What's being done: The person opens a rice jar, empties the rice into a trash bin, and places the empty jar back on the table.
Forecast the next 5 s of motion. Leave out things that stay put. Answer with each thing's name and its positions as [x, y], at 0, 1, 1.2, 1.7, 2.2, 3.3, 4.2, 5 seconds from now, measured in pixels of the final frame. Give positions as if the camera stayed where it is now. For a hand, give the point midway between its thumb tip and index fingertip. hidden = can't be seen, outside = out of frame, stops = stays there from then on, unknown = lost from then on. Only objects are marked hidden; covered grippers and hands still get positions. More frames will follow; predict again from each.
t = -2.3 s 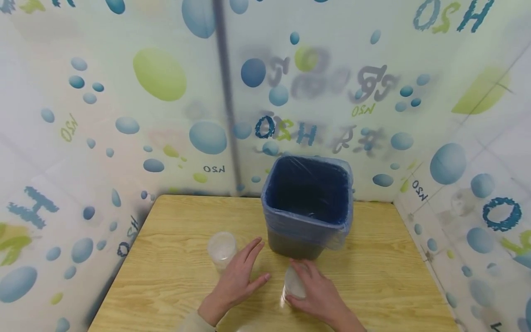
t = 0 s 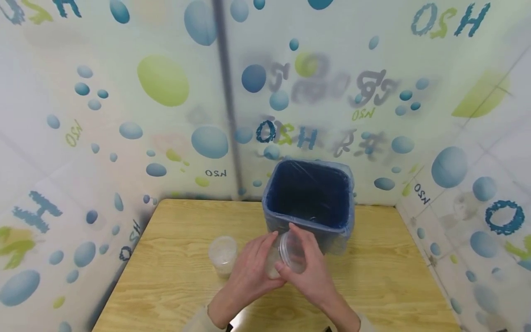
clear plastic rice jar: [282, 255] [277, 248] [280, 246] [281, 244] [281, 249] [278, 249] [275, 242] [274, 249]
clear plastic jar lid: [293, 251] [288, 240] [291, 239] [292, 236] [293, 241] [291, 243] [290, 240] [291, 247]
left hand: [277, 254] [274, 246] [276, 244] [279, 240] [280, 248] [275, 246] [272, 239] [275, 247]
right hand: [278, 244] [279, 230] [280, 228] [281, 226] [281, 234] [282, 242] [278, 236] [282, 250]

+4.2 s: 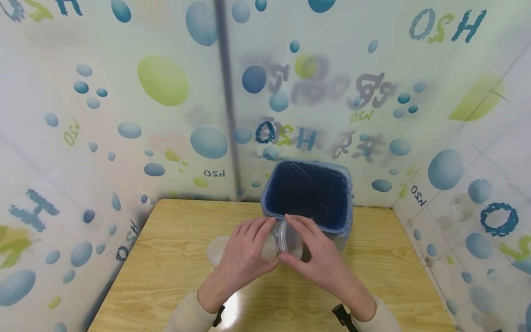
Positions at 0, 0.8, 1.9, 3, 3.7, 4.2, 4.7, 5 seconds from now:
right hand: [277, 236] [281, 250] [285, 233] [282, 249] [285, 242] [281, 236] [281, 242] [281, 243]

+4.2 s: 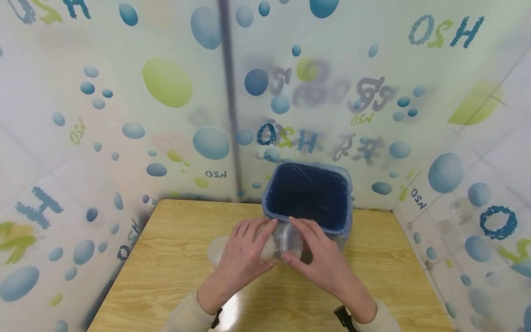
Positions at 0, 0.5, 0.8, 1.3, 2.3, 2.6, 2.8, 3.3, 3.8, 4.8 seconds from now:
clear plastic rice jar: [273, 243] [271, 244] [271, 244] [270, 244] [267, 239] [266, 239] [265, 239] [264, 238] stops
clear plastic jar lid: [291, 243] [290, 243] [291, 243] [297, 243] [361, 234] [372, 233] [373, 233] [365, 251] [360, 265] [360, 269]
left hand: [271, 242] [271, 243] [271, 243] [270, 242] [262, 239] [260, 239] [260, 239] [259, 239] stops
right hand: [281, 236] [281, 242] [281, 243] [287, 243] [357, 233] [368, 233] [369, 234] [358, 245] [352, 254] [352, 253]

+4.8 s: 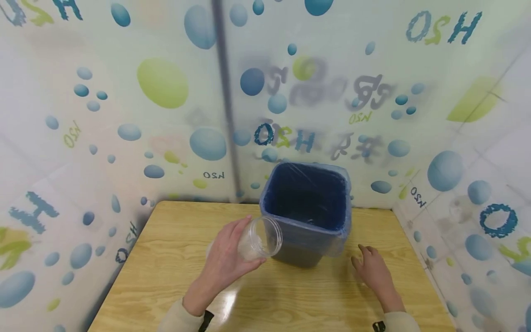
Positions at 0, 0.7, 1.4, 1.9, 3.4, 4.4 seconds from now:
clear plastic rice jar: [258, 240] [255, 237] [249, 232] [240, 216] [257, 195] [260, 193]
left hand: [253, 240] [251, 238] [243, 232] [234, 216] [248, 195] [253, 192]
right hand: [352, 252] [353, 213] [336, 213] [332, 215] stops

